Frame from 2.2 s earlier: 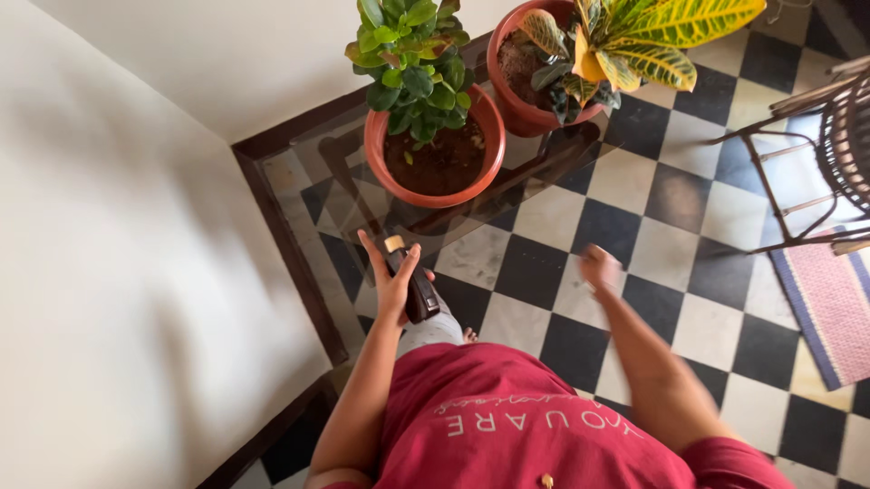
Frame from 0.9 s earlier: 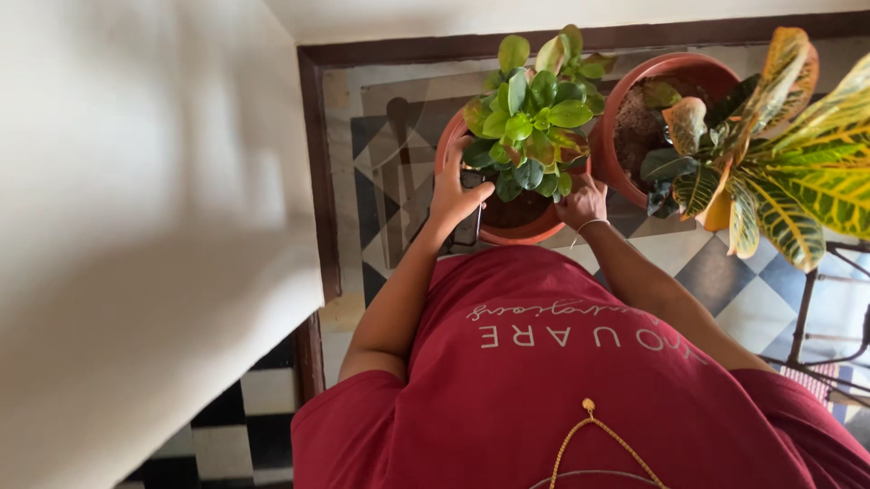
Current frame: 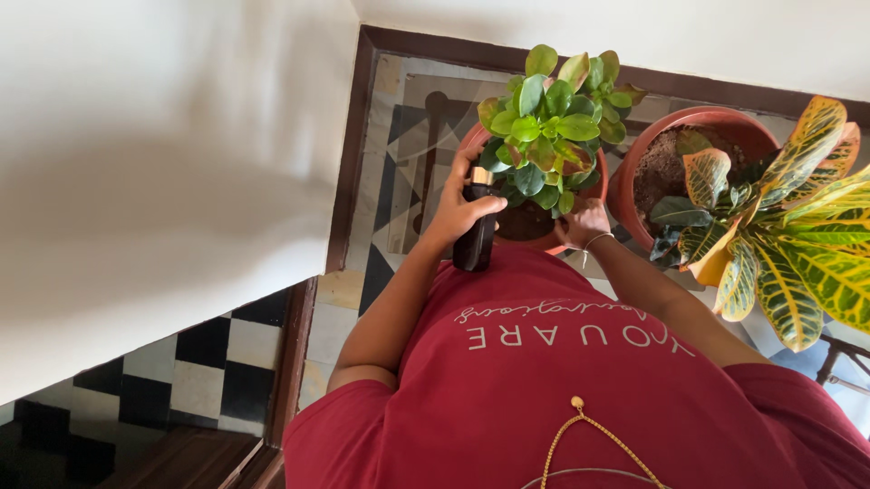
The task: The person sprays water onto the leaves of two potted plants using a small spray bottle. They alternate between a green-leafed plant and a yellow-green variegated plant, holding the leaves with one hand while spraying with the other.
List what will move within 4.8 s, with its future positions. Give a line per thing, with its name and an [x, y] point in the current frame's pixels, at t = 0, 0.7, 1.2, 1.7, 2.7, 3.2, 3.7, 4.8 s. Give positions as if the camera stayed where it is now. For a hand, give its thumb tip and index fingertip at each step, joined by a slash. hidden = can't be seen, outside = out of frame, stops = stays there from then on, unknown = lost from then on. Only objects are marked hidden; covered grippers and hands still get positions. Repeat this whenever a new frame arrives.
small dark spray bottle with gold collar: [476, 225] [469, 200] [479, 189] [475, 192] [472, 189] [473, 189] [474, 196] [467, 204]
left hand: [501, 201]/[489, 148] [490, 182]/[478, 139] [495, 179]/[488, 128] [492, 175]/[480, 138] [491, 180]/[474, 143] [492, 172]/[477, 140] [493, 178]/[479, 144] [490, 177]/[472, 149]
right hand: [554, 220]/[562, 211] [559, 221]/[567, 221] [560, 222]/[567, 220] [562, 222]/[568, 219] [560, 223]/[566, 222] [563, 224]/[563, 215] [558, 224]/[563, 220] [554, 225]/[562, 228]

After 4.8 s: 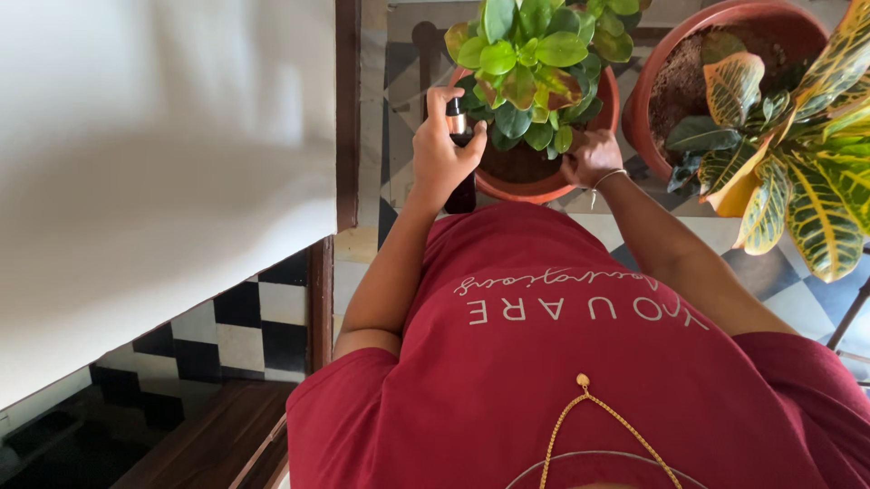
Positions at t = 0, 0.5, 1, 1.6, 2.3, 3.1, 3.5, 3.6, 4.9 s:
small dark spray bottle with gold collar: [459, 156] [474, 182] [491, 192] [483, 187] [472, 179] [471, 167] [473, 167] [471, 166] [483, 177]
left hand: [482, 121]/[457, 91] [488, 140]/[474, 120] [512, 160]/[499, 123] [498, 167]/[483, 111] [490, 150]/[478, 105] [489, 130]/[476, 100] [494, 132]/[474, 92] [492, 130]/[473, 91] [504, 145]/[491, 110]
right hand: [565, 158]/[575, 161] [559, 156]/[571, 163] [553, 151]/[563, 153] [549, 154]/[552, 153] [536, 159]/[541, 159] [532, 154]/[537, 155] [533, 155]/[538, 157] [533, 155]/[538, 157] [556, 171]/[570, 172]

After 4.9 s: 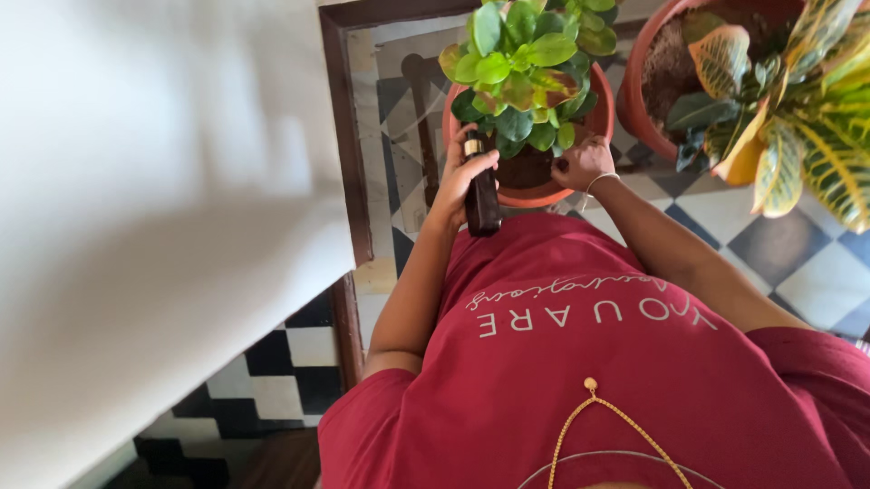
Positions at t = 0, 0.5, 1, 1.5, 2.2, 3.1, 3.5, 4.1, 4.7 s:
small dark spray bottle with gold collar: [480, 187] [485, 181] [529, 193] [555, 194] [561, 206] [557, 195] [571, 172] [562, 156] [563, 186]
left hand: [495, 153]/[477, 122] [490, 147]/[483, 131] [516, 162]/[518, 135] [515, 144]/[513, 116] [555, 68]/[572, 71] [449, 108]/[461, 110] [475, 141]/[473, 133] [473, 137]/[474, 126] [454, 156]/[449, 143]
right hand: [555, 167]/[569, 166] [546, 180]/[550, 177] [509, 187]/[519, 160] [543, 177]/[558, 169] [548, 189]/[562, 181] [542, 191]/[552, 174] [564, 163]/[589, 128] [542, 166]/[554, 135] [550, 166]/[556, 134]

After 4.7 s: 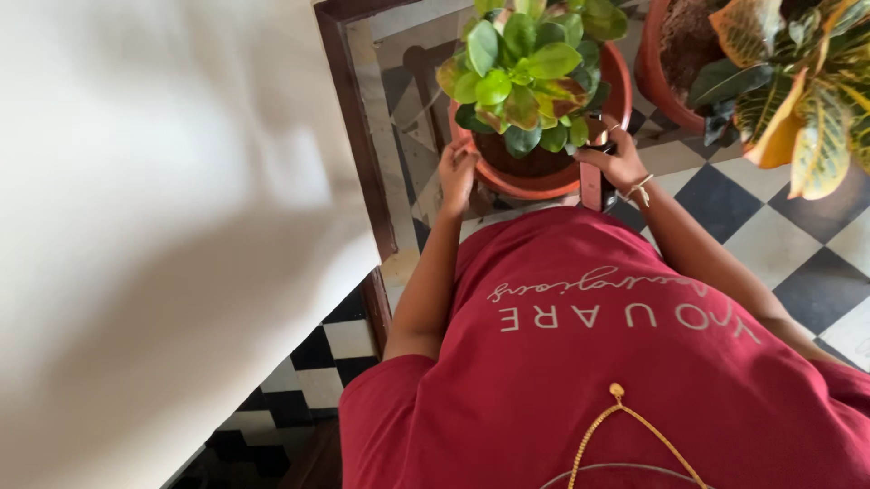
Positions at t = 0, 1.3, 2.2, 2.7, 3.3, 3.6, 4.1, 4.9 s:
small dark spray bottle with gold collar: [594, 170] [597, 182] [606, 168] [615, 148] [591, 64] [572, 28] [592, 10] [592, 29]
left hand: [476, 148]/[470, 135] [487, 169]/[490, 156] [478, 173]/[484, 151] [495, 161]/[480, 168] [489, 167]/[478, 161] [476, 170]/[473, 151] [475, 174]/[472, 155] [470, 173]/[469, 160]
right hand: [579, 150]/[583, 115] [621, 153]/[613, 145] [624, 129]/[609, 96] [647, 91]/[621, 92] [573, 83]/[594, 16] [566, 39]/outside [589, 22]/outside [581, 46]/outside

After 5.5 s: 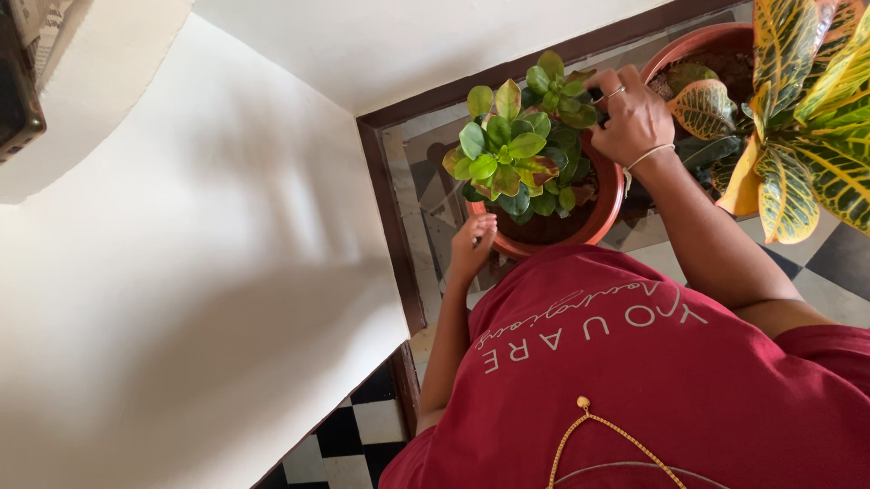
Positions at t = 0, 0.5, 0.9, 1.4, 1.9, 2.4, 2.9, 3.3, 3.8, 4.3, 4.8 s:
small dark spray bottle with gold collar: [600, 106] [615, 90] [639, 73] [646, 76] [660, 93] [652, 106] [603, 196] [632, 170] [622, 218] [609, 194] [555, 185]
left hand: [493, 229]/[491, 217] [474, 206]/[474, 196] [475, 205]/[474, 196] [478, 208]/[478, 204] [481, 209]/[480, 208] [484, 212]/[482, 202] [494, 216]/[485, 207] [458, 192]/[443, 171] [503, 214]/[464, 174] [512, 197]/[487, 166] [497, 200]/[465, 156]
right hand: [596, 122]/[594, 83] [615, 103]/[615, 68] [638, 84]/[648, 45] [642, 83]/[656, 51] [640, 91]/[661, 68] [626, 107]/[663, 77] [596, 149]/[586, 143] [638, 135]/[604, 140] [589, 231]/[577, 165] [590, 190]/[604, 174] [545, 170]/[531, 183]

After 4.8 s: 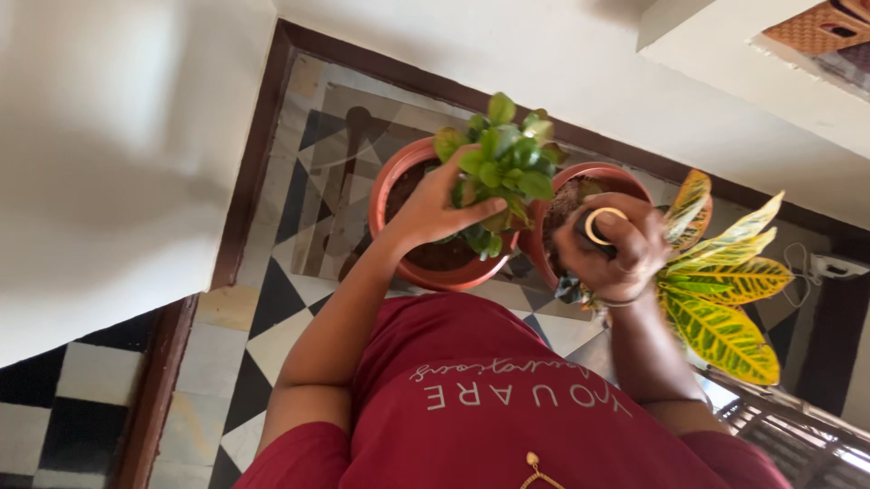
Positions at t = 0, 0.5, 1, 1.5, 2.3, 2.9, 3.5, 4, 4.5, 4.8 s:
small dark spray bottle with gold collar: [598, 230] [599, 181] [597, 170] [582, 176] [589, 183] [722, 265] [633, 296] [617, 305] [606, 305] [625, 307]
left hand: [501, 206]/[489, 145] [506, 198]/[500, 142] [498, 193]/[496, 142] [493, 190]/[494, 154] [497, 188]/[492, 160] [509, 201]/[508, 165] [548, 226]/[537, 162] [552, 227]/[539, 165] [547, 228]/[540, 170] [548, 228]/[540, 175]
right hand: [577, 210]/[604, 215] [567, 180]/[566, 172] [563, 187]/[563, 167] [573, 191]/[555, 175] [583, 200]/[577, 178] [674, 241]/[752, 262] [604, 275]/[652, 291] [597, 290]/[627, 301] [585, 290]/[622, 300] [596, 291]/[644, 308]

